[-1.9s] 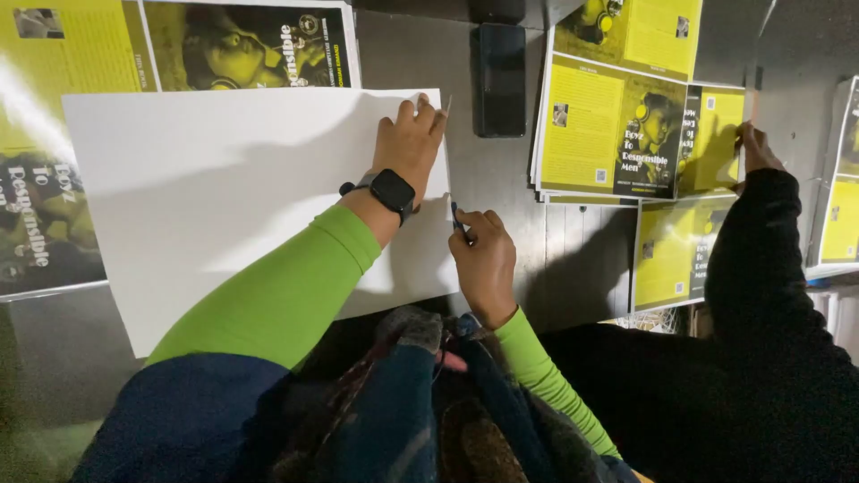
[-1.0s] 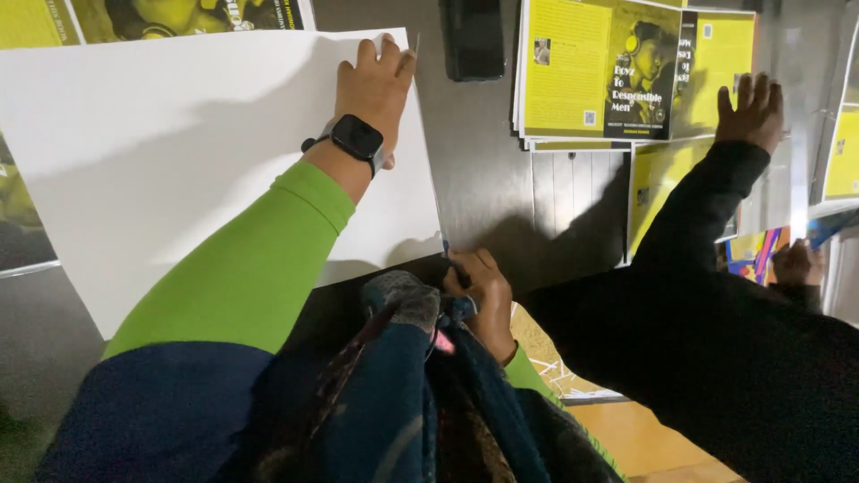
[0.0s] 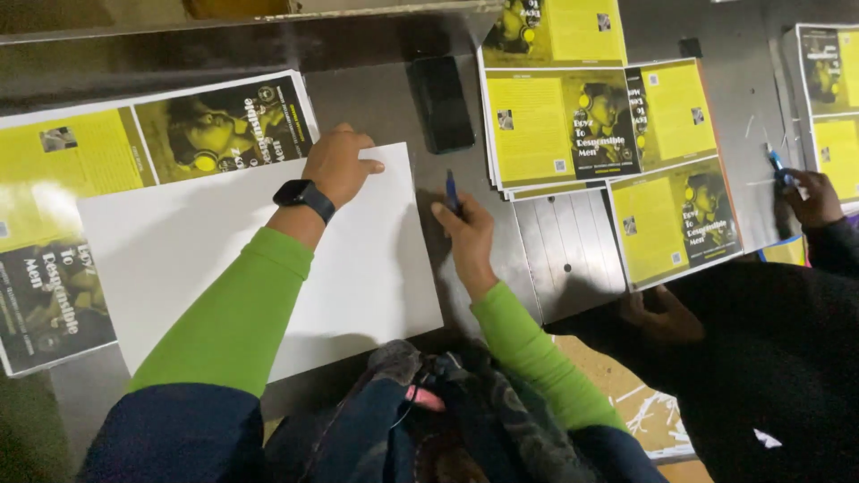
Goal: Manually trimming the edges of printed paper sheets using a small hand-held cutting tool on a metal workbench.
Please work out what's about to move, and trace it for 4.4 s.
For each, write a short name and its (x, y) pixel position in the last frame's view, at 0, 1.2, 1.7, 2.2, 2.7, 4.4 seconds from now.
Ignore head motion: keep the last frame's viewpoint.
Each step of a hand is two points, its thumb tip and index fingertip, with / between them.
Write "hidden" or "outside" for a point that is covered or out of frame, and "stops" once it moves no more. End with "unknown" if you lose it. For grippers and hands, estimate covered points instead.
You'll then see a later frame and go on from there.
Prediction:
small dark blue cutter: (452, 195) (560, 372) (561, 366) (556, 350) (491, 273) (559, 259)
yellow printed sheet with white back: (268, 266) (306, 225) (295, 237) (280, 216) (215, 155) (256, 320)
left hand: (380, 163)/(372, 150) (200, 61)/(153, 96) (150, 142)/(135, 158) (106, 157)/(108, 186) outside outside
right hand: (434, 205)/(439, 204) (562, 387)/(560, 369) (564, 382)/(558, 357) (551, 350)/(548, 347) (459, 287)/(470, 280) (520, 262)/(522, 258)

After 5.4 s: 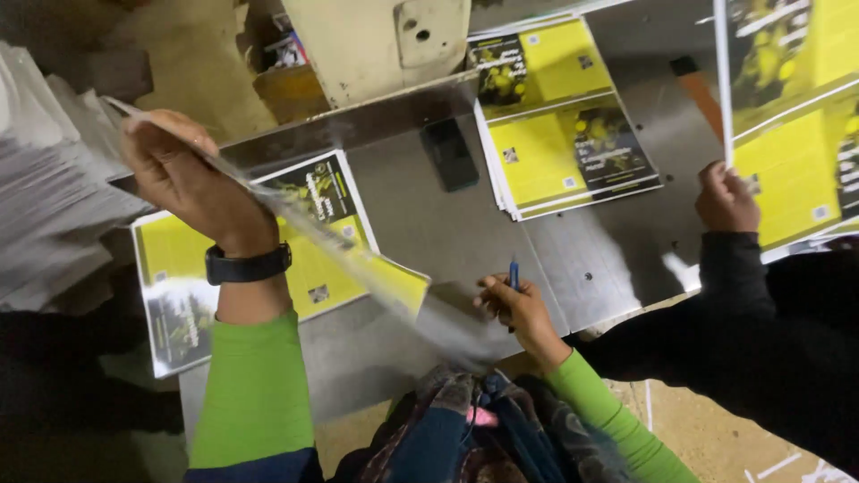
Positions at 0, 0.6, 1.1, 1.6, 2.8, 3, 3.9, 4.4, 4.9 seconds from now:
small dark blue cutter: (513, 282) (606, 289) (623, 316) (616, 320) (595, 176) (616, 155) (569, 260) (549, 287) (559, 287)
yellow printed sheet with white back: (329, 248) (477, 275) (490, 263) (556, 202) (546, 103) (559, 91) (547, 90) stops
left hand: (144, 137)/(180, 150) (500, 392)/(509, 391) (470, 371)/(487, 355) (392, 338)/(404, 326) (302, 352)/(315, 336) (298, 355)/(311, 334) (336, 307)/(325, 278) (346, 323)/(334, 297) (323, 305)/(319, 301)
right hand: (489, 281)/(486, 287) (593, 286)/(575, 300) (585, 316)/(591, 306) (584, 305)/(590, 313) (575, 181)/(587, 172) (602, 168)/(614, 153) (540, 268)/(547, 258) (524, 292)/(525, 283) (530, 291)/(529, 286)

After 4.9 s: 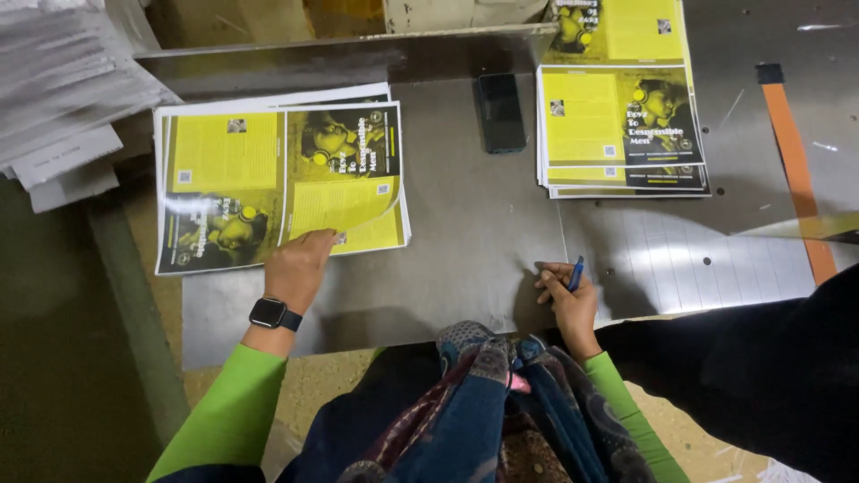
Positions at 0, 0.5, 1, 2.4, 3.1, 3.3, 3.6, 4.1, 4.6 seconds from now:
small dark blue cutter: (576, 275) (575, 279) (535, 275) (468, 226) (468, 224) (468, 225) (470, 224) (462, 224) (442, 221)
yellow printed sheet with white back: (283, 185) (278, 186) (283, 200) (331, 189) (333, 184) (334, 187) (334, 187) (329, 192) (133, 116)
yellow printed sheet with white back: hidden hidden hidden hidden hidden hidden hidden (416, 231) (304, 202)
left hand: (335, 241)/(331, 236) (296, 214)/(291, 213) (298, 228)/(279, 222) (422, 237)/(417, 213) (416, 228)/(418, 214) (413, 227)/(417, 214) (411, 229)/(415, 215) (383, 220)/(388, 219) (93, 173)/(76, 180)
right hand: (545, 273)/(545, 267) (542, 280)/(545, 270) (505, 279)/(506, 269) (423, 222)/(424, 221) (414, 219)/(417, 214) (412, 224)/(420, 213) (416, 223)/(422, 213) (428, 228)/(444, 213) (413, 234)/(437, 204)

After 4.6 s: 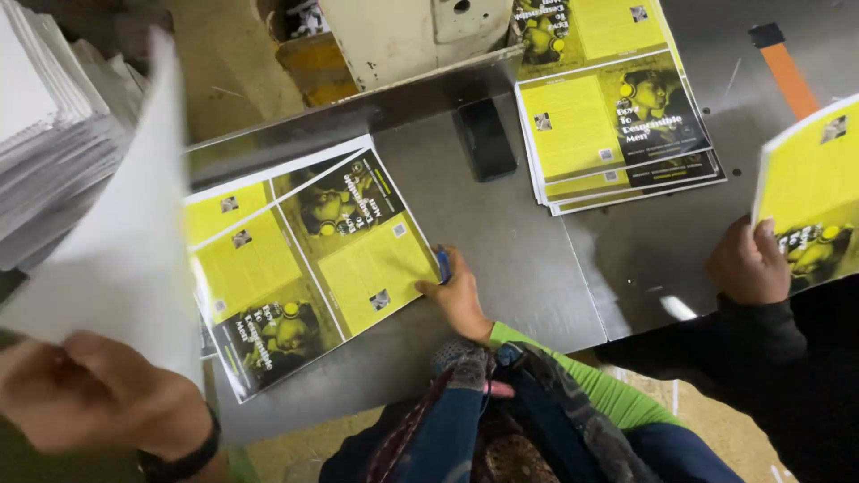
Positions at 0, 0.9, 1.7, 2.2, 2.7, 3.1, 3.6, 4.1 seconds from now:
small dark blue cutter: (443, 266) (493, 263) (536, 283) (510, 248) (459, 192) (458, 191) (471, 219) (498, 277)
yellow printed sheet with white back: (121, 255) (339, 268) (325, 263) (366, 293) (361, 294) (360, 293) (360, 296) (353, 290)
yellow printed sheet with white back: (309, 268) (264, 261) stops
left hand: (84, 332)/(73, 336) (427, 352)/(434, 326) (341, 177)/(365, 154) (416, 216)/(438, 197) (423, 226)/(443, 203) (421, 228)/(444, 200) (431, 229)/(444, 200) (465, 258)/(444, 197)
right hand: (416, 285)/(435, 249) (454, 283)/(455, 263) (506, 295)/(509, 277) (508, 258)/(511, 240) (461, 202)/(457, 184) (460, 201)/(453, 184) (474, 229)/(468, 215) (502, 286)/(495, 267)

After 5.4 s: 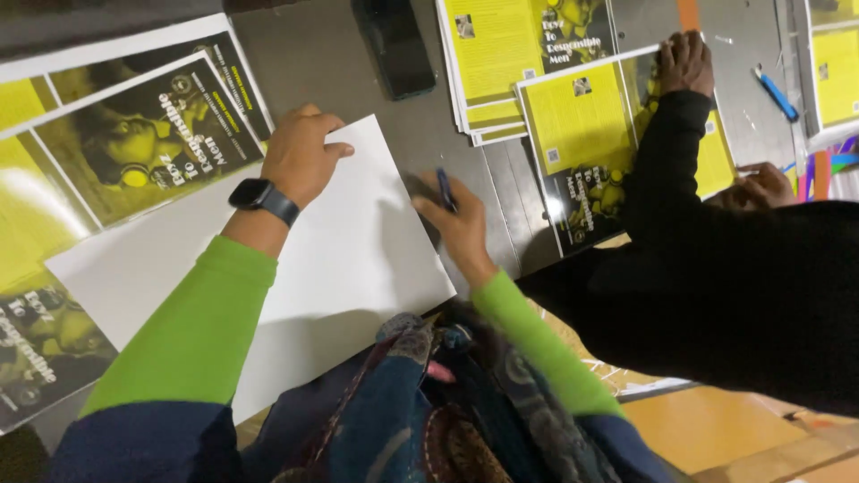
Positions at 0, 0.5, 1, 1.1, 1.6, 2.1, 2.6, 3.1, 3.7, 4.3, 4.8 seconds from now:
small dark blue cutter: (446, 192) (453, 225) (561, 336) (562, 337) (519, 269) (330, 54) (321, 44) (323, 46) (338, 70) (375, 153) (411, 222)
yellow printed sheet with white back: (262, 275) (239, 250) (216, 138) (247, 167) (278, 210) (279, 216) (274, 211) (275, 210) (275, 209) (273, 205) (259, 198)
left hand: (350, 151)/(341, 130) (308, 99)/(300, 94) (407, 204)/(404, 210) (416, 228)/(415, 236) (337, 156)/(336, 102) (307, 130)/(308, 57) (300, 118)/(305, 57) (299, 117)/(303, 62) (302, 120)/(306, 65) (319, 135)/(307, 52) (354, 162)/(312, 49)
right hand: (411, 202)/(423, 179) (428, 237)/(431, 233) (554, 344)/(553, 327) (560, 352)/(558, 328) (518, 277)/(513, 257) (332, 72)/(329, 45) (328, 63)/(318, 36) (329, 63)/(319, 36) (347, 88)/(337, 69) (379, 166)/(372, 149) (417, 236)/(406, 217)

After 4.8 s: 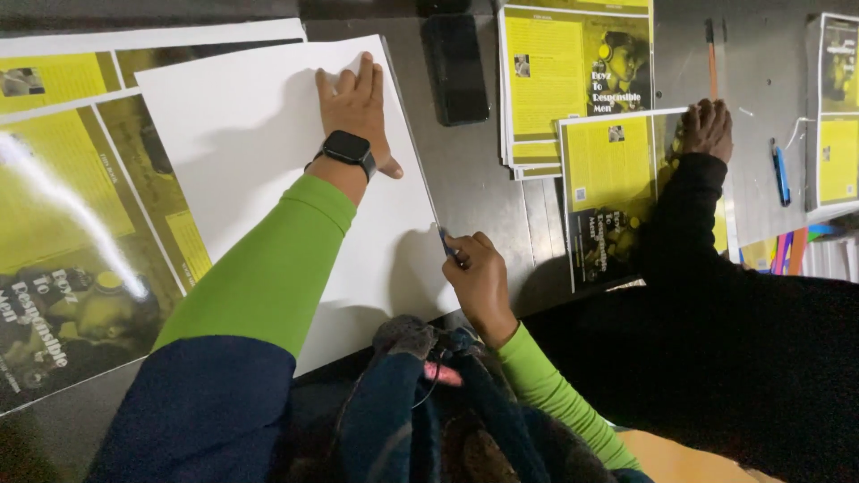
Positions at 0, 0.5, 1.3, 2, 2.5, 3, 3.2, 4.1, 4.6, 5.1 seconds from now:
small dark blue cutter: (450, 247) (471, 309) (494, 290) (451, 94) (492, 295) hidden hidden (540, 311) (417, 155) (418, 156)
yellow printed sheet with white back: (302, 201) (295, 205) (303, 220) (308, 224) (293, 190) (321, 237) (297, 266) (286, 274) (275, 277) (275, 276)
left hand: (399, 179)/(379, 66) (400, 176)/(375, 64) (383, 122)/(349, 43) (382, 56)/(378, 57) outside (280, 14)/(274, 22) (407, 109)/(412, 124) (408, 229)/(413, 178) (388, 229)/(402, 159) (388, 230)/(401, 159)
right hand: (454, 262)/(445, 241) (469, 321)/(464, 303) (490, 297)/(491, 284) (409, 106)/(422, 101) (472, 302)/(475, 300) (639, 359)/(620, 342) (676, 181)/(706, 106) (538, 320)/(539, 298) (418, 172)/(418, 150) (421, 173)/(416, 150)

